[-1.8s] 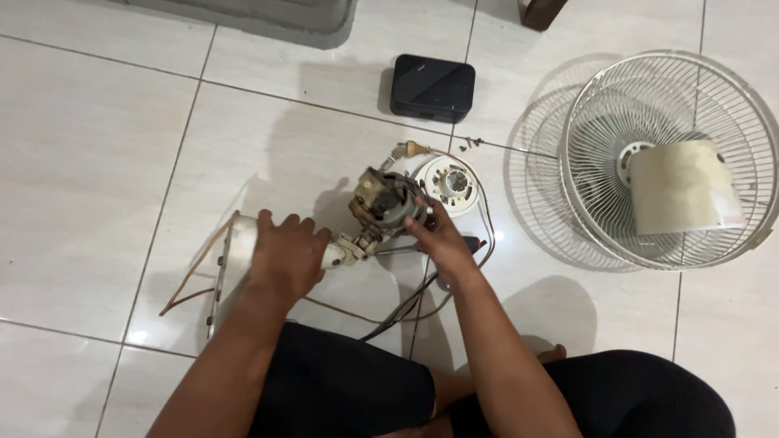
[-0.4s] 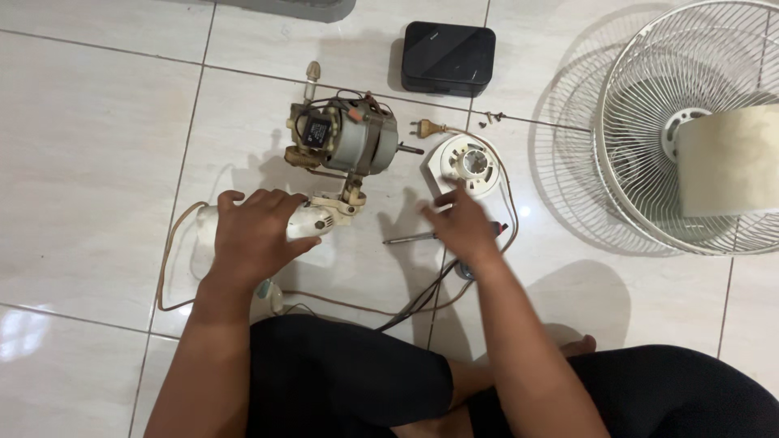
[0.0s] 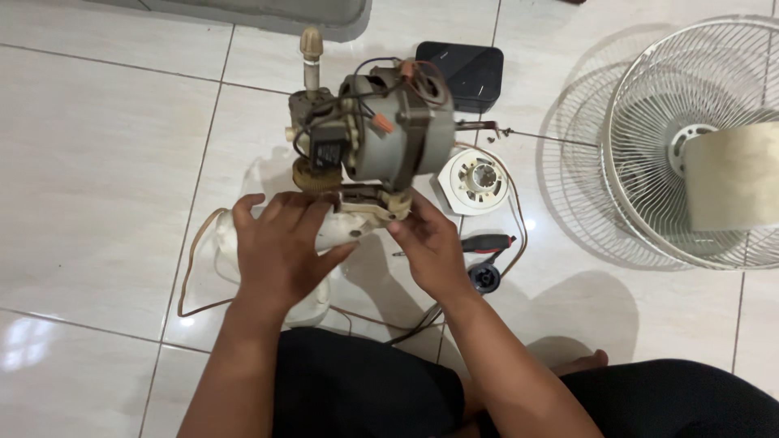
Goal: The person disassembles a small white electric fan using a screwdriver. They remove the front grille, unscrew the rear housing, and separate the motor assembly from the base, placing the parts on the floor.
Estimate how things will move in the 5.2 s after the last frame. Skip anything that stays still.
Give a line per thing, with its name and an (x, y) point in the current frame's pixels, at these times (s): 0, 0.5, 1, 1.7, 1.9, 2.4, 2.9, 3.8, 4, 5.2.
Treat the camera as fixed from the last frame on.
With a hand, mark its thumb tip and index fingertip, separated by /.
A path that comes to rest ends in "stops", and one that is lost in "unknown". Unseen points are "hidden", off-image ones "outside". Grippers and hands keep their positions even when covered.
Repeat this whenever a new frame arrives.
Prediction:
white fan base with exposed motor: (341, 219) (369, 225) (360, 222) (348, 220) (357, 223) (344, 208) (305, 226) (305, 231) (313, 226) (200, 210)
left hand: (352, 245)/(330, 196) (367, 242)/(338, 223) (372, 246)/(341, 216) (377, 250)/(347, 213) (380, 244)/(356, 212) (347, 287)/(357, 204) (159, 263)/(210, 189) (96, 320)/(165, 184) (90, 321)/(185, 185) (136, 192)/(154, 167)
right hand: (390, 226)/(395, 188) (420, 241)/(411, 229) (421, 241)/(419, 219) (415, 235)/(420, 185) (405, 233)/(409, 190) (381, 257)/(408, 221) (317, 297)/(364, 228) (381, 242)/(398, 182) (379, 240)/(397, 196) (315, 314)/(350, 247)

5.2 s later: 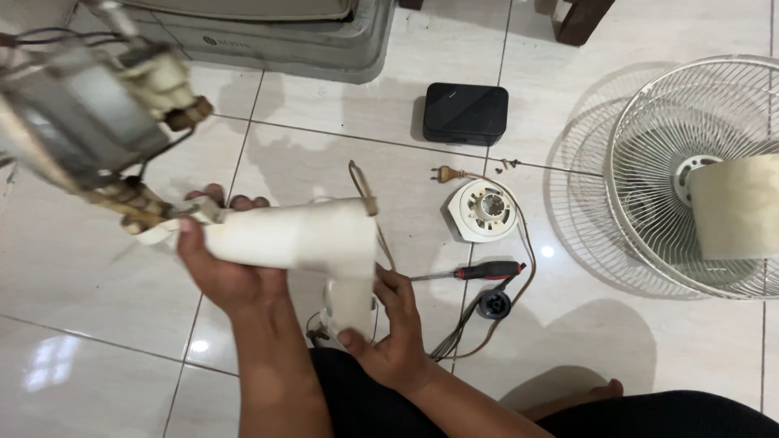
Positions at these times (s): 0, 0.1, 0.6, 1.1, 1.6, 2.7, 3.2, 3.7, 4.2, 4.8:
white fan base with exposed motor: (237, 236) (224, 242) (224, 247) (245, 237) (256, 236) (266, 242) (265, 241) (268, 235) (266, 232) (301, 220)
left hand: (184, 219)/(200, 198) (154, 228)/(176, 205) (164, 230)/(190, 214) (212, 221)/(230, 205) (219, 221)/(235, 210) (226, 225)/(245, 214) (228, 226)/(247, 211) (234, 223)/(254, 211) (234, 222)/(252, 212) (262, 209)/(279, 208)
right hand: (336, 334)/(370, 271) (336, 346)/(397, 263) (322, 371)/(404, 269) (315, 368)/(404, 278) (441, 307)/(466, 259) (442, 273)/(452, 245) (476, 279)/(469, 271) (478, 277)/(469, 267) (468, 278)/(472, 267) (465, 281)/(470, 266)

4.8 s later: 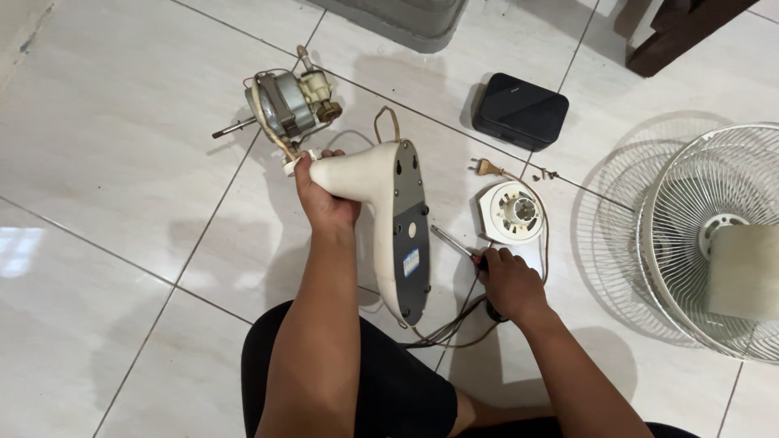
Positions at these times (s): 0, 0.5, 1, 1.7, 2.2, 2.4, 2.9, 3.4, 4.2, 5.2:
white fan base with exposed motor: (338, 175) (347, 183) (346, 184) (350, 193) (357, 191) (360, 192) (374, 185) (367, 179) (426, 208) (540, 295)
red and black screwdriver: (482, 262) (482, 261) (482, 260) (483, 261) (483, 260) (484, 258) (486, 260) (487, 260) (501, 263) (501, 263)
left hand: (303, 154)/(319, 158) (317, 161)/(327, 163) (316, 164)/(328, 166) (316, 166)/(336, 171) (334, 167)/(348, 176) (364, 177)/(379, 190) (356, 172)/(390, 169) (348, 168)/(383, 168) (375, 226)/(454, 235) (477, 302)/(518, 321)
right hand: (480, 275)/(489, 262) (482, 273)/(490, 260) (482, 275)/(491, 260) (482, 275)/(491, 259) (482, 274)/(492, 259) (482, 271)/(493, 257) (482, 271)/(494, 255) (483, 272)/(495, 259) (506, 228)/(514, 209) (621, 221)/(705, 201)

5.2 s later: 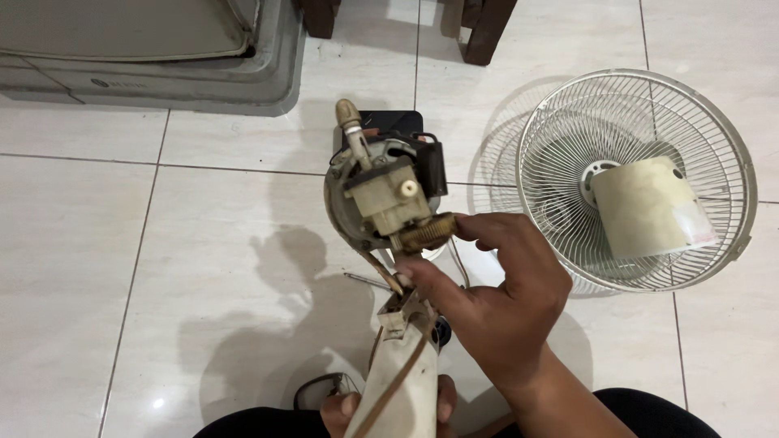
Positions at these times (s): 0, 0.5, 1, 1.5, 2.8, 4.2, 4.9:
white fan base with exposed motor: (402, 341) (402, 347) (413, 339) (396, 327) (376, 314) (373, 314) (299, 286)
left hand: (374, 357)/(427, 357) (377, 352)/(430, 346) (368, 352)/(422, 340) (376, 347)/(431, 333) (365, 357)/(402, 307) (379, 349)/(404, 304) (283, 336)/(344, 283)
right hand: (403, 265)/(461, 224) (444, 272)/(466, 243) (460, 267)/(470, 255) (487, 234)/(496, 213) (421, 283)/(435, 224) (417, 277)/(422, 226) (452, 218)/(431, 237)

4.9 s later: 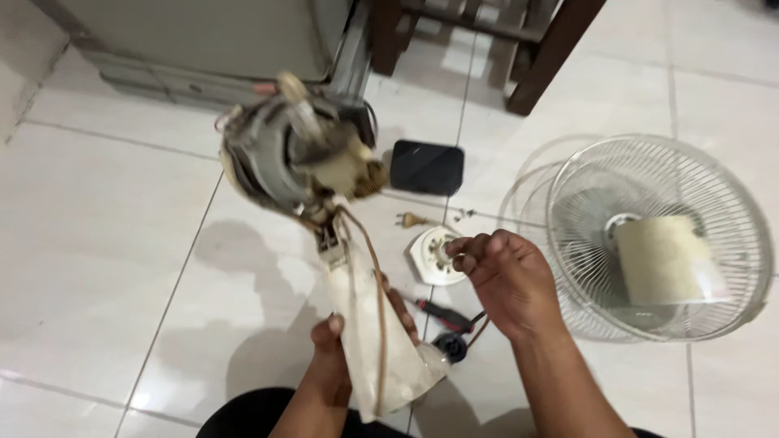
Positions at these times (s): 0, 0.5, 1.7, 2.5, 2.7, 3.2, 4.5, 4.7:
white fan base with exposed motor: (353, 280) (277, 266) (247, 262) (297, 270) (304, 267) (323, 267) (331, 273) (330, 272)
red and black screwdriver: (430, 309) (430, 309) (431, 306) (475, 294) (484, 318) (459, 316) (431, 322) (432, 319)
left hand: (338, 322)/(390, 284) (244, 283)/(305, 263) (219, 275)/(254, 258) (278, 266)/(308, 250) (288, 262)/(321, 247) (307, 261)/(339, 254) (332, 257)/(354, 262) (331, 258)/(354, 262)
right hand: (500, 236)/(477, 252) (392, 347)/(376, 295) (436, 321)/(445, 309) (476, 320)/(492, 308) (481, 346)/(501, 338) (473, 337)/(481, 329) (449, 336)/(448, 320) (449, 334)/(449, 318)

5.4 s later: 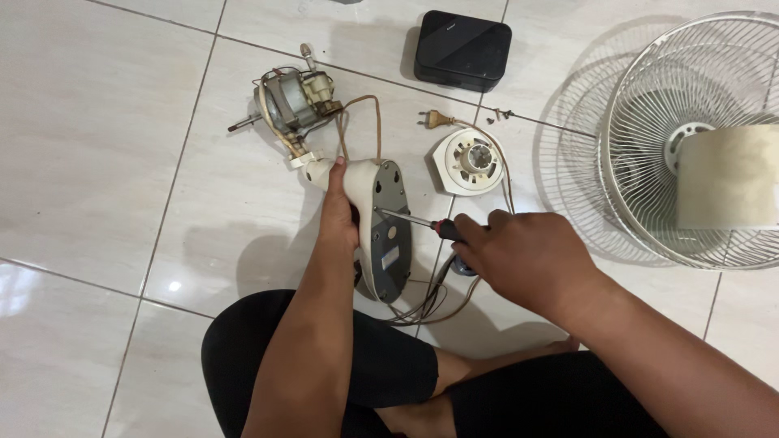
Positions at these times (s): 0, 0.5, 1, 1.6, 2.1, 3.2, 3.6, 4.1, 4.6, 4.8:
red and black screwdriver: (444, 227) (451, 222) (448, 226) (450, 226) (450, 224) (456, 227) (463, 217) (472, 209) (465, 222) (460, 224)
left hand: (341, 158)/(364, 164) (341, 156)/(366, 164) (342, 158)/(367, 166) (341, 158)/(365, 166) (341, 159)/(364, 167) (336, 162)/(363, 168) (333, 157)/(357, 164) (393, 185)/(379, 167) (387, 178)/(373, 152) (384, 184)/(373, 158)
right hand: (465, 251)/(465, 223) (492, 211)/(475, 202) (476, 247)/(482, 198) (488, 240)/(491, 207) (480, 249)/(503, 179) (498, 227)/(517, 185) (507, 210)/(507, 194) (511, 205)/(511, 187) (492, 235)/(513, 188) (503, 222)/(511, 191)

